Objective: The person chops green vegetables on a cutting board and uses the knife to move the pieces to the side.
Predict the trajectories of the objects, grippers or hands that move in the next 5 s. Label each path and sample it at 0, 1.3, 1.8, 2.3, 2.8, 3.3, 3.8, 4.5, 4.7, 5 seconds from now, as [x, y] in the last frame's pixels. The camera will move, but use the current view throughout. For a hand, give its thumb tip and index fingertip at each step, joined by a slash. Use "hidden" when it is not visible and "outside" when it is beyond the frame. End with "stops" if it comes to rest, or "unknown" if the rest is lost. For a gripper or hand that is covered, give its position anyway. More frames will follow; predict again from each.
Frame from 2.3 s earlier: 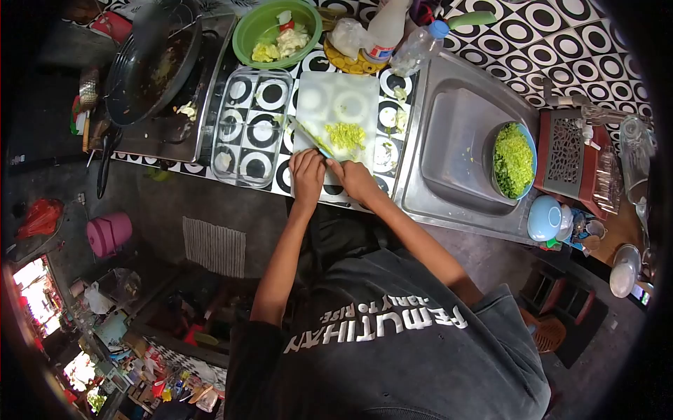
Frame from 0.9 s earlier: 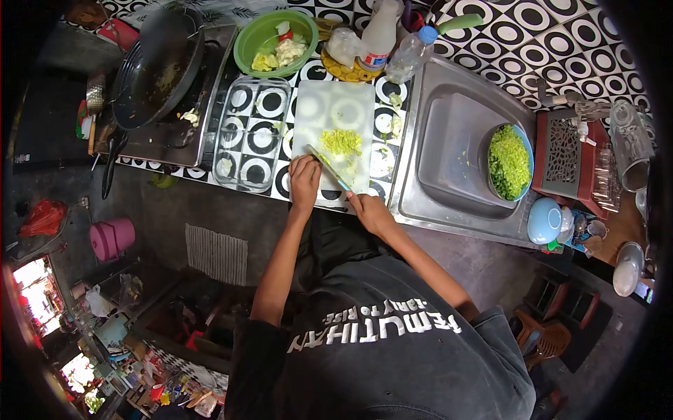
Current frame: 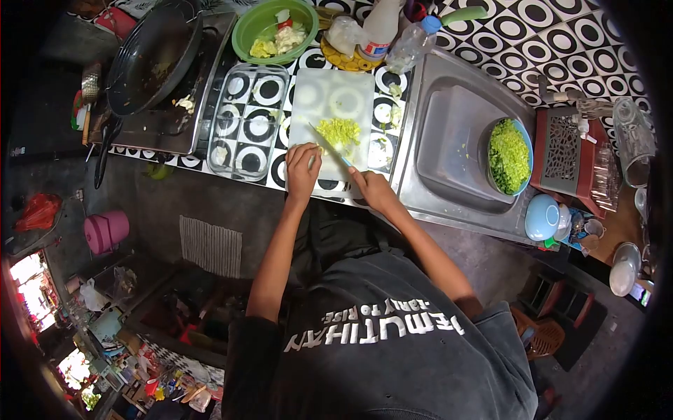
kitchen knife with blue handle: [333, 152] [331, 151] [330, 148] [329, 147] [324, 150] [331, 147] [322, 150] [326, 151] [323, 144] [319, 145]
right hand: [350, 168]/[363, 187] [349, 168]/[358, 192] [349, 164]/[359, 189] [347, 167]/[355, 190] [340, 166]/[353, 186] [347, 165]/[359, 187] [340, 169]/[351, 189] [342, 166]/[353, 186] [339, 164]/[348, 184] [336, 164]/[346, 185]

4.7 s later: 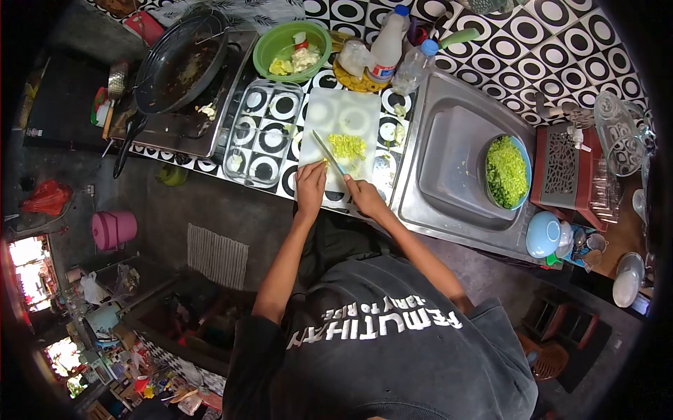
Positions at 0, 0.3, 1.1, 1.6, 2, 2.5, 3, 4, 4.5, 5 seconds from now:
right hand: [345, 176]/[353, 196] [343, 176]/[351, 197] [346, 180]/[355, 199] [340, 181]/[348, 199] [330, 176]/[341, 195] [346, 184]/[353, 203] [344, 176]/[349, 196] [330, 177]/[339, 198] [335, 178]/[342, 197] [332, 184]/[337, 202]

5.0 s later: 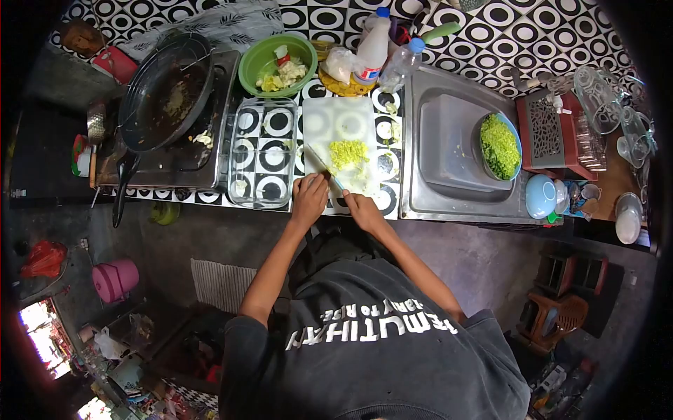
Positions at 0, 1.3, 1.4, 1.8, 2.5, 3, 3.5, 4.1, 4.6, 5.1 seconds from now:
kitchen knife with blue handle: [329, 174] [326, 166] [324, 157] [339, 171] [325, 170] [333, 159] [348, 169] [344, 178] [332, 176] [342, 164]
right hand: [345, 191]/[351, 207] [336, 181]/[347, 198] [335, 173]/[346, 191] [351, 189]/[356, 208] [337, 188]/[345, 204] [347, 177]/[352, 199] [365, 190]/[366, 205] [361, 199]/[364, 213] [344, 195]/[352, 207] [356, 185]/[358, 203]

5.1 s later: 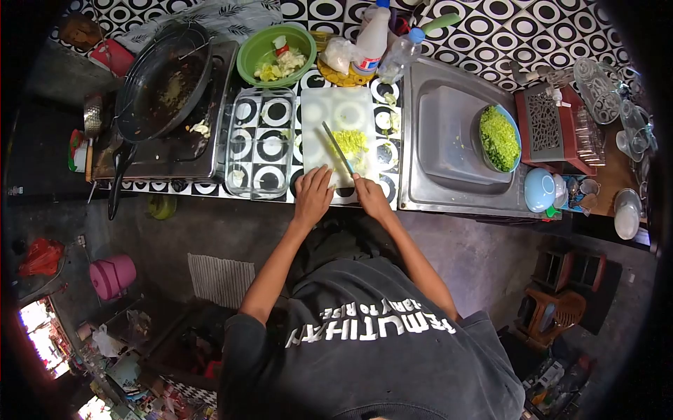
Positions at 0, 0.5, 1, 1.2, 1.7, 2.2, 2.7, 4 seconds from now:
kitchen knife with blue handle: [341, 153] [376, 136] [363, 146] [357, 152] [364, 151] [356, 155] [362, 155] [354, 154]
pile of chopped green vegetables: [349, 142] [349, 142] [344, 144] [342, 146] [347, 153] stops
left hand: [333, 189]/[329, 171] [339, 165]/[331, 144] [339, 156]/[329, 131] [340, 158]/[329, 131] [351, 163]/[345, 138] [335, 168]/[323, 146] [343, 149]/[331, 130] [353, 176]/[337, 147]
right hand: [355, 174]/[357, 193] [387, 159]/[383, 171] [380, 168]/[379, 181] [375, 171]/[375, 183] [379, 172]/[377, 187] [371, 178]/[371, 189] [376, 178]/[374, 189] [368, 177]/[361, 190]

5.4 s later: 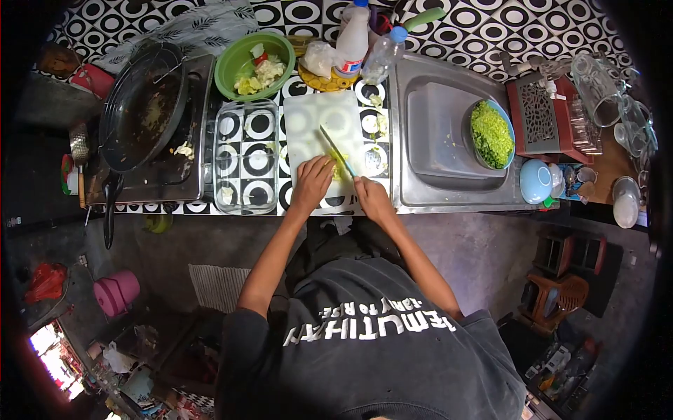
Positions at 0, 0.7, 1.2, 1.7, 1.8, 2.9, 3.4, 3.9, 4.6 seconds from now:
kitchen knife with blue handle: [340, 155] [339, 164] [336, 163] [335, 162] [334, 166] [331, 157] [327, 152] [331, 163] [326, 161]
right hand: [357, 177]/[359, 189] [351, 185]/[356, 196] [350, 185]/[355, 197] [350, 182]/[356, 197] [347, 187]/[352, 199] [345, 176]/[352, 195] [340, 172]/[346, 190] [342, 186]/[349, 197] [339, 182]/[347, 195]

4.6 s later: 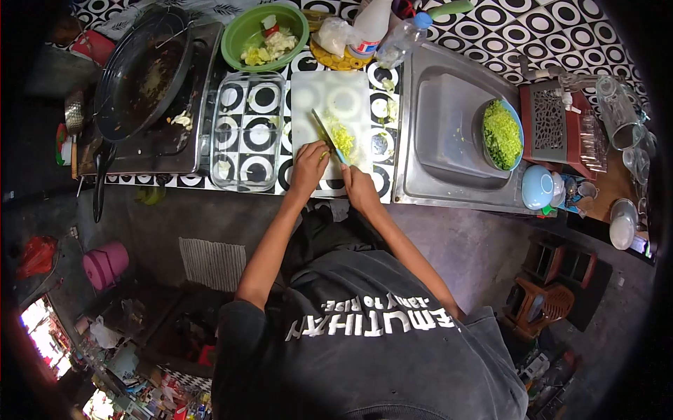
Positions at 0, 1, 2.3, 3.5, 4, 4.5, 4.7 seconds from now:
kitchen knife with blue handle: [331, 142] [331, 127] [325, 130] [327, 132] [330, 129] [328, 142] [330, 133]
left hand: [328, 155]/[327, 147] [320, 148]/[315, 136] [316, 166]/[315, 149] [318, 150]/[311, 129] [323, 154]/[322, 138] [324, 157]/[322, 148] [323, 151]/[321, 143]
right hand: [344, 165]/[349, 178] [345, 150]/[349, 169] [339, 153]/[345, 169] [341, 153]/[347, 169] [344, 150]/[349, 166] [341, 164]/[347, 176] [344, 154]/[349, 171]

